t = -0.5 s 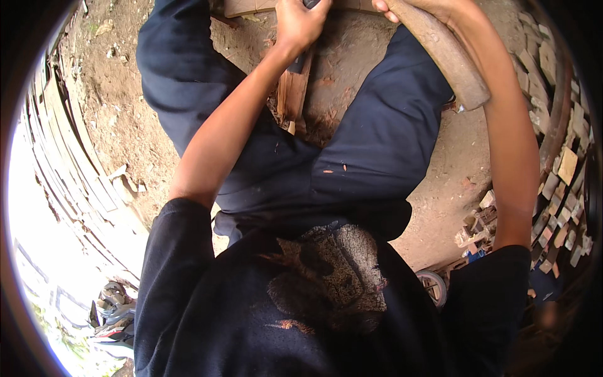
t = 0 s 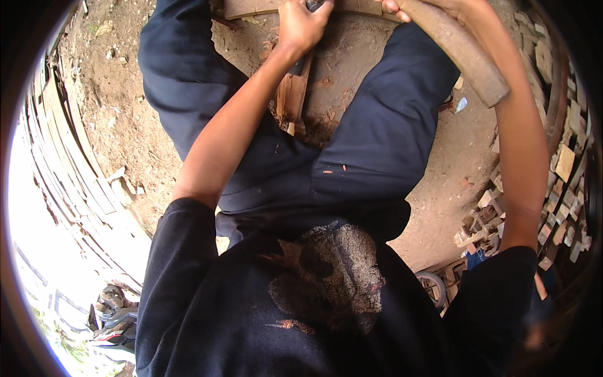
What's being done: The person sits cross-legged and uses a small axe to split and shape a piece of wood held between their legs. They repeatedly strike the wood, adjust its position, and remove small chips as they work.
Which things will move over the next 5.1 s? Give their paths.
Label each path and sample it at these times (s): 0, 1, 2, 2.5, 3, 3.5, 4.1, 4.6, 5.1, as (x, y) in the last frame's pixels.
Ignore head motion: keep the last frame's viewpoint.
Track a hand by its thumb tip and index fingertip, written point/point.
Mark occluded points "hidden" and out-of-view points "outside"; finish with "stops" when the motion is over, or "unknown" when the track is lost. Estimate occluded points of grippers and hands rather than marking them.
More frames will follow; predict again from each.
small axe with wooden handle: (447, 36) (423, 24) (418, 27) (417, 28) (429, 30) (431, 25) (395, 32) (391, 32) (385, 29)
dark chisel with frayed handle top: (308, 21) (303, 19) (297, 19) (299, 18) (302, 20) (303, 21) (296, 23) (294, 28) (292, 32)
left hand: outside outside outside (310, 4)/(298, 6) (318, 7)/(303, 15) (319, 9)/(304, 17) (311, 11)/(301, 15) (308, 14)/(299, 18) (306, 19)/(300, 26)
right hand: outside outside outside outside outside outside outside outside outside/(329, 7)

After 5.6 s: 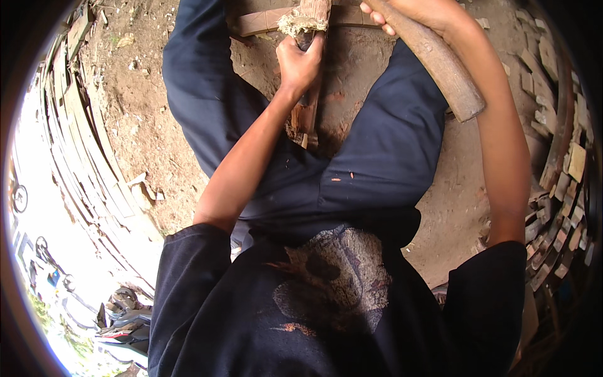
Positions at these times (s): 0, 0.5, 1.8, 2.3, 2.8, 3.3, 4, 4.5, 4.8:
small axe with wooden handle: (422, 41) (411, 45) (400, 47) (395, 39) (376, 52) (371, 44) (362, 30) (360, 63) (376, 37)
dark chisel with frayed handle top: (303, 47) (304, 51) (305, 53) (309, 52) (303, 52) (306, 58) (300, 55) (296, 62) (296, 61)
left hand: (317, 35)/(316, 49) (318, 42)/(316, 52) (320, 40)/(308, 48) (325, 40)/(300, 54) (320, 42)/(297, 54) (322, 48)/(298, 61) (318, 49)/(293, 64) (315, 54)/(289, 70) (312, 53)/(286, 70)
right hand: outside outside/(339, 6) outside/(336, 4) outside (331, 9)/(338, 30) (330, 17)/(334, 22) (329, 0)/outside (333, 47)/(333, 37) (347, 5)/outside

